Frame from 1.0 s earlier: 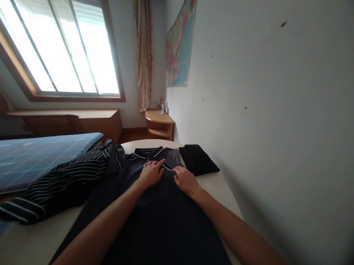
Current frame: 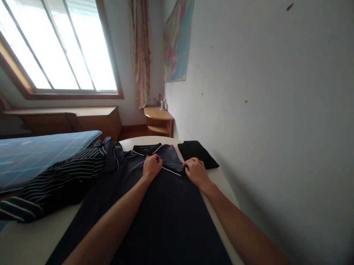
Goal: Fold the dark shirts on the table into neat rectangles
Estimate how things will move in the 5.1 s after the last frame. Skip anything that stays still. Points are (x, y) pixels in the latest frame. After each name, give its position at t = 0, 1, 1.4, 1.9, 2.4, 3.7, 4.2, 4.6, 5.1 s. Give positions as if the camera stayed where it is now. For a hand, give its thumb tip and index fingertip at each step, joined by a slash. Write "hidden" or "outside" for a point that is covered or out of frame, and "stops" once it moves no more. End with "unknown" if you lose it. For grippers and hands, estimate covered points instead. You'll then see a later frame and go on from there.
left hand: (159, 159)/(160, 160) (167, 164)/(165, 157) (165, 164)/(165, 158) (175, 172)/(174, 161) (181, 183)/(182, 172) (158, 153)/(158, 147) (172, 175)/(173, 166) (170, 179)/(171, 170) (168, 178)/(171, 169)
right hand: (186, 167)/(183, 167) (187, 165)/(184, 165) (188, 165)/(184, 165) (185, 166)/(183, 164) (186, 166)/(183, 165) (185, 167)/(182, 166) (186, 165)/(183, 162) (185, 166)/(185, 160) (184, 166)/(180, 163)

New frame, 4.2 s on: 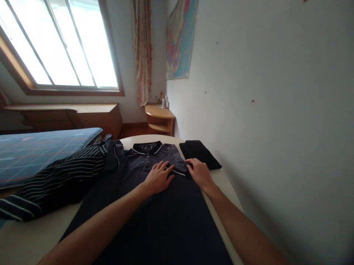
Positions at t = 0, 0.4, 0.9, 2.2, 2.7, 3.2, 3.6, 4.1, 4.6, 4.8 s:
dark navy polo shirt with white trim: (152, 205) (150, 209) (150, 209) (147, 215) (140, 218) (136, 219) (135, 219) (133, 221) (133, 220) (136, 217)
left hand: (173, 175)/(174, 166) (171, 180)/(172, 170) (170, 178)/(172, 169) (169, 172)/(172, 170) (160, 165)/(164, 163) (152, 170)/(157, 168) (150, 171)/(153, 168) (150, 171)/(152, 166) (153, 176)/(156, 167) (155, 172)/(156, 163)
right hand: (188, 165)/(185, 163) (186, 167)/(186, 160) (185, 167)/(181, 163) (179, 204)/(179, 202) (163, 214)/(161, 199) (150, 242)/(142, 227) (145, 254)/(141, 231) outside/(134, 231) (140, 246)/(140, 215) (146, 232)/(146, 208)

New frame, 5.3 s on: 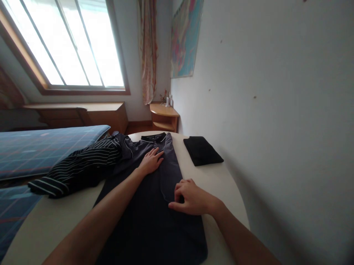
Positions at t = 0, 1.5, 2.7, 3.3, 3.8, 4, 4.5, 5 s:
dark navy polo shirt with white trim: (147, 195) (148, 206) (154, 192) stops
left hand: (163, 159)/(164, 153) outside/(203, 252) (165, 164)/(167, 161) (163, 164)/(166, 161) (164, 164)/(166, 160) (163, 164)/(164, 163) (162, 162)/(163, 163) (165, 165)/(166, 158)
right hand: (169, 207)/(177, 207) (172, 187)/(166, 185) (171, 144)/(175, 143) (166, 143)/(168, 142) (165, 142)/(169, 139) (166, 146)/(166, 144) (168, 145)/(168, 142) (163, 146)/(167, 143)

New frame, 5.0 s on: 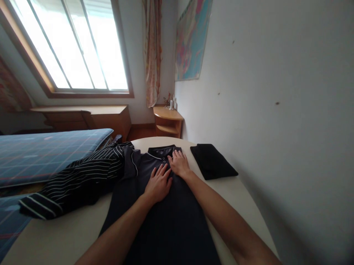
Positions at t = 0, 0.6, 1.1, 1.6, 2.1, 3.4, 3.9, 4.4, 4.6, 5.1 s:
dark navy polo shirt with white trim: (158, 211) (163, 214) (171, 214) (170, 219) (168, 221) (164, 220) (163, 213) (164, 206) stops
left hand: (171, 178)/(172, 169) (171, 181)/(174, 168) (179, 176)/(181, 165) (171, 179)/(170, 170) (151, 176)/(152, 166) (128, 173)/(130, 163) (133, 175)/(139, 164) (138, 176)/(141, 172) stops
right hand: (169, 156)/(173, 152) (171, 174)/(176, 164) (178, 168)/(180, 161) (179, 167)/(183, 162) (179, 169)/(184, 163) outside (153, 156)/(150, 153) (157, 149)/(159, 147) stops

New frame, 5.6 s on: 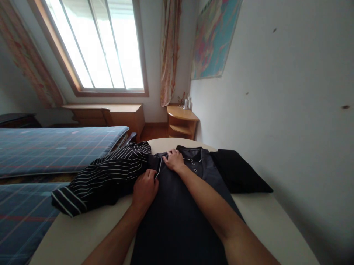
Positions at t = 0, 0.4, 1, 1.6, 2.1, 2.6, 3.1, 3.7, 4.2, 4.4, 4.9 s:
dark navy polo shirt with white trim: (182, 213) (182, 215) (185, 219) (184, 218) (183, 215) (183, 215) (185, 219) (184, 221) (184, 222) (183, 222) (183, 219)
left hand: (155, 177)/(157, 174) (155, 174)/(157, 173) (152, 184)/(158, 176) (150, 182)/(157, 179) (150, 184)/(156, 182) (150, 183)/(154, 185) (151, 182)/(153, 179) (150, 182)/(152, 178) (153, 179)/(151, 179) (155, 180)/(153, 180) (159, 180)/(159, 180)
right hand: (164, 156)/(168, 153) (160, 159)/(162, 160) (175, 164)/(173, 158) (173, 162)/(172, 160) (158, 155)/(157, 154) (161, 157)/(161, 152) (173, 164)/(173, 161) (154, 178)/(156, 167) (155, 169)/(158, 165) (153, 168)/(159, 162) (159, 169)/(156, 162)

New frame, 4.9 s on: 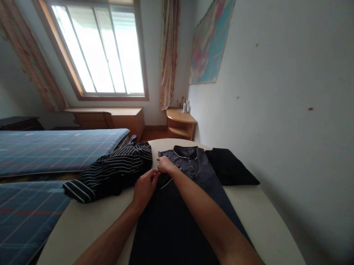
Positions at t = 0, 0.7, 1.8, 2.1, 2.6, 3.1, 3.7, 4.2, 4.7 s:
dark navy polo shirt with white trim: (180, 208) (191, 210) (194, 212) (194, 210) (194, 218) (196, 221) stops
left hand: (159, 173)/(159, 174) (174, 169)/(175, 169) (188, 183)/(183, 170) (184, 190)/(182, 173) (156, 247)/(167, 219) (188, 260)/(199, 264) outside outside outside
right hand: (159, 165)/(156, 160) (171, 160)/(169, 150) (185, 174)/(186, 165) (185, 169)/(185, 163) (185, 169)/(187, 170) (188, 167)/(188, 167) (187, 167)/(187, 167) (185, 167)/(185, 166) (184, 165)/(185, 163)

